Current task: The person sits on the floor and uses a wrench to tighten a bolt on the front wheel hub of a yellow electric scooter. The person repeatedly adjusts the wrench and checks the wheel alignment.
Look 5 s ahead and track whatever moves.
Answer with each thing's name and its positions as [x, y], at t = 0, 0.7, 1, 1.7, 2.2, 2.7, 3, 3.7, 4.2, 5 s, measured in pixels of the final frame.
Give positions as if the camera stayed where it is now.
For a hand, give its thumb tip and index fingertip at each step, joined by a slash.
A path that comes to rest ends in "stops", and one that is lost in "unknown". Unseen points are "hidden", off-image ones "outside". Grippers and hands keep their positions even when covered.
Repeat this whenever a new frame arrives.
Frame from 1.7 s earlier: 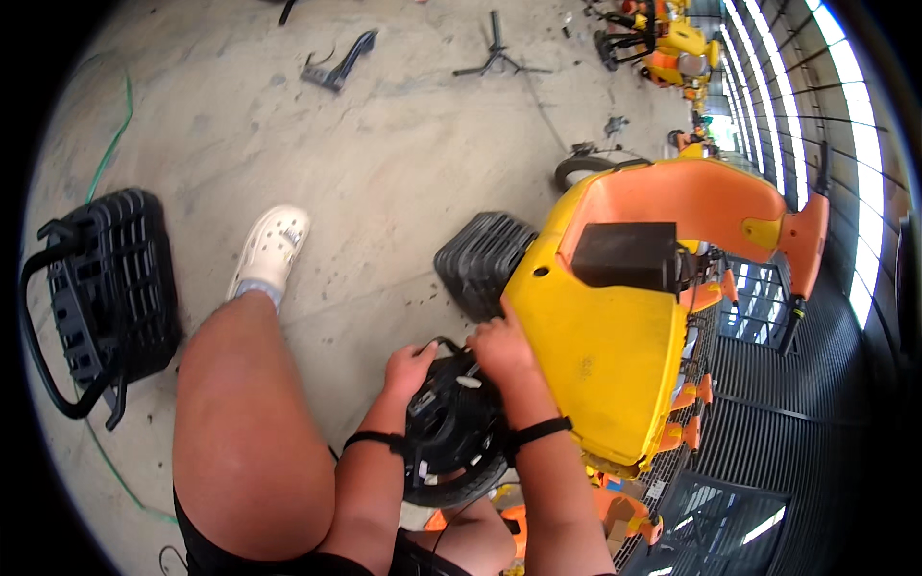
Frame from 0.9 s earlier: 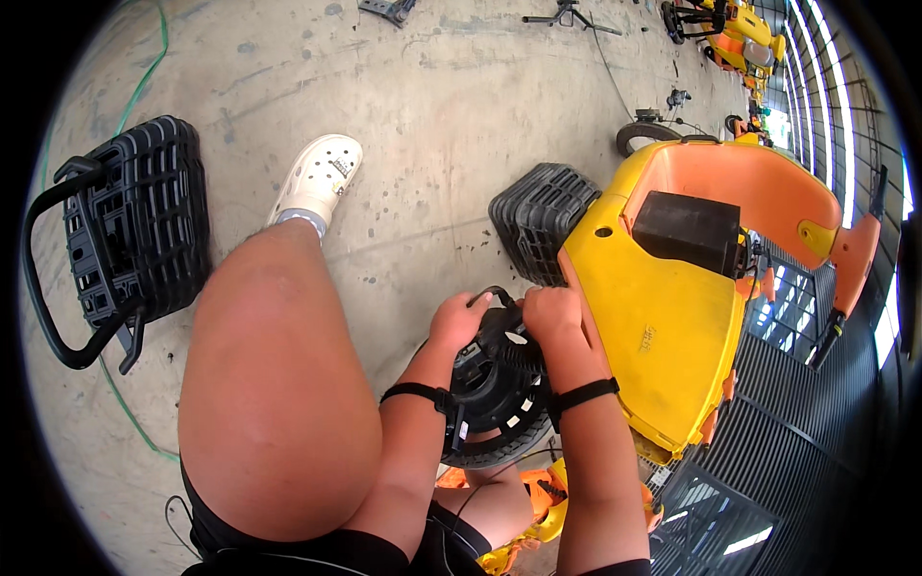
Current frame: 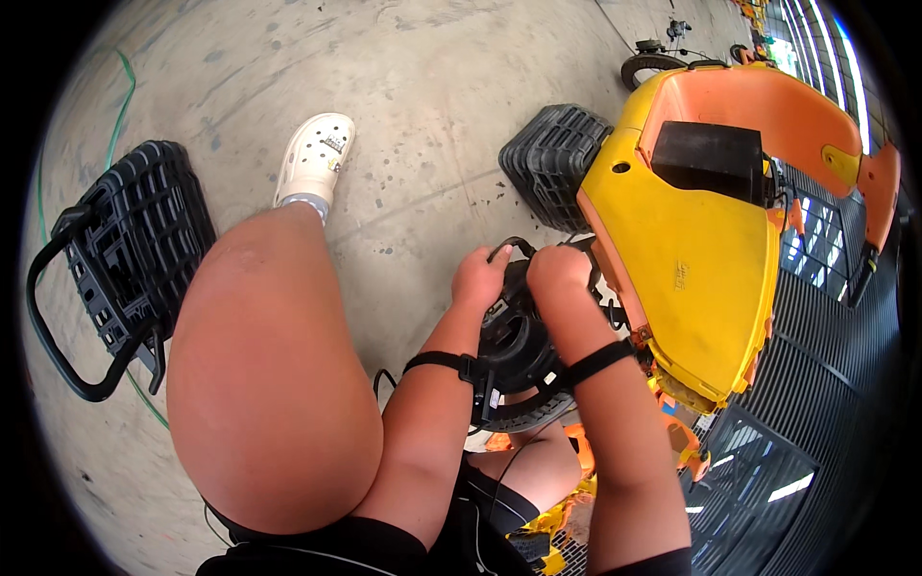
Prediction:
small metal ring wrench: hidden hidden hidden hidden [630, 422] [629, 410] [635, 412] [630, 410] [595, 405] [637, 432]
left hand: [507, 247]/[496, 255] [505, 251]/[496, 258] [496, 245]/[487, 249] [495, 238]/[477, 242] [483, 222]/[462, 226] [471, 204]/[448, 201] [485, 240]/[476, 203] unknown
right hand: [541, 262]/[552, 264] [544, 269]/[547, 277] [533, 268]/[533, 268] [635, 417]/[643, 410] [640, 418]/[636, 413] [638, 405]/[636, 397] [644, 411]/[644, 404] [638, 405]/[636, 395] [603, 398]/[599, 394] [649, 426]/[646, 419]

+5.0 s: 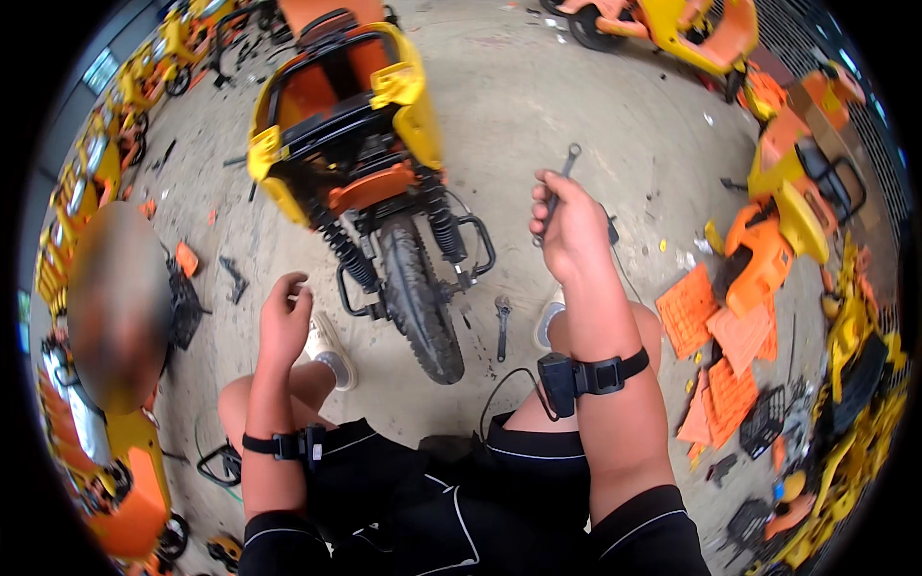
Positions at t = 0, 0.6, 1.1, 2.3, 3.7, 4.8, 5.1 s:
small metal ring wrench: [556, 194] [566, 186] [557, 196] [550, 192] hidden hidden [430, 274]
black scooter hub wheel: [419, 300] [419, 300] [419, 300] [419, 300] [412, 299] [400, 302] [401, 302]
left hand: [302, 292]/[300, 278] [366, 307]/[367, 290] [352, 287]/[353, 285] [279, 299]/[280, 283] [311, 222]/[272, 196] [299, 229]/[262, 196] [308, 241]/[286, 215]
right hand: [545, 174]/[536, 176] [565, 174]/[548, 172] [561, 181]/[547, 181] [545, 169]/[538, 168] [398, 312]/[416, 314] [408, 263]/[422, 277] [397, 282]/[415, 290]

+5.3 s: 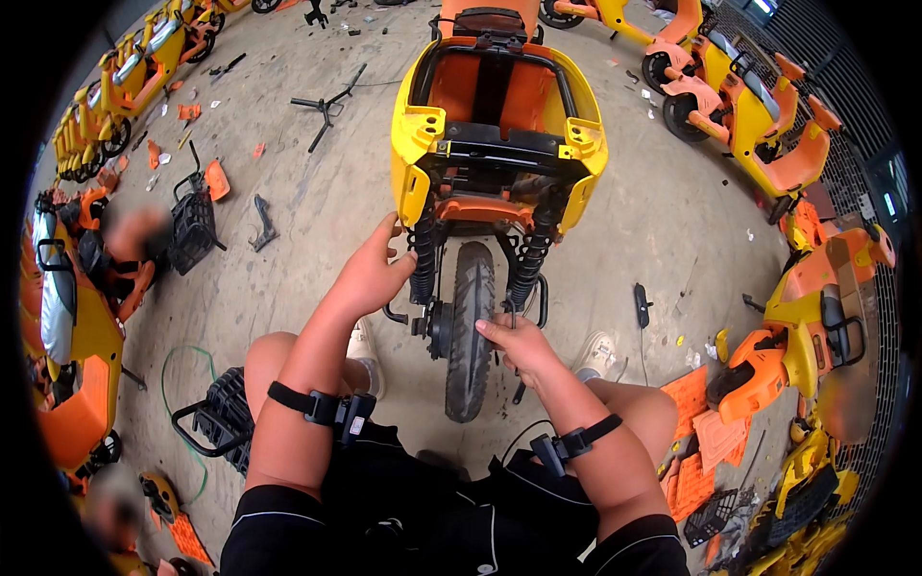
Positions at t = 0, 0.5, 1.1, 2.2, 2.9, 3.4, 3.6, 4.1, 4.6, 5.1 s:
small metal ring wrench: [513, 323] [512, 318] [560, 330] [523, 340] stops
left hand: [413, 255]/[395, 212] [408, 260]/[393, 212] [404, 258]/[384, 211] [424, 322]/[419, 327] [439, 315]/[437, 318] [442, 320]/[442, 323] [442, 320]/[442, 321] [442, 317]/[442, 319] stops
right hand: [480, 322]/[487, 329] [482, 314]/[484, 322] [560, 304]/[546, 311] [517, 332]/[516, 333] stops

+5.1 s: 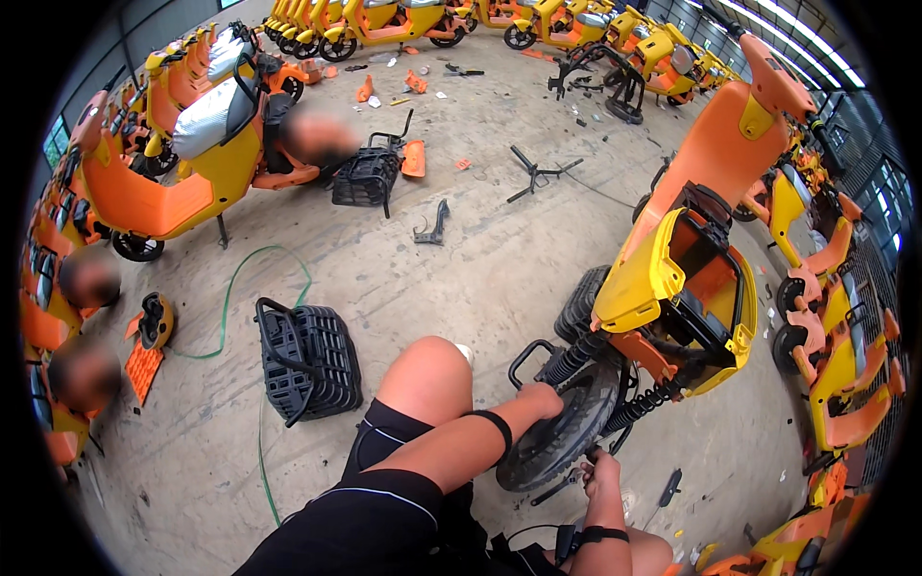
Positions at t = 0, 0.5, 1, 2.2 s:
left hand: [556, 403]/[545, 401] [559, 404]/[545, 400] [559, 410]/[543, 394] [546, 422]/[550, 416]

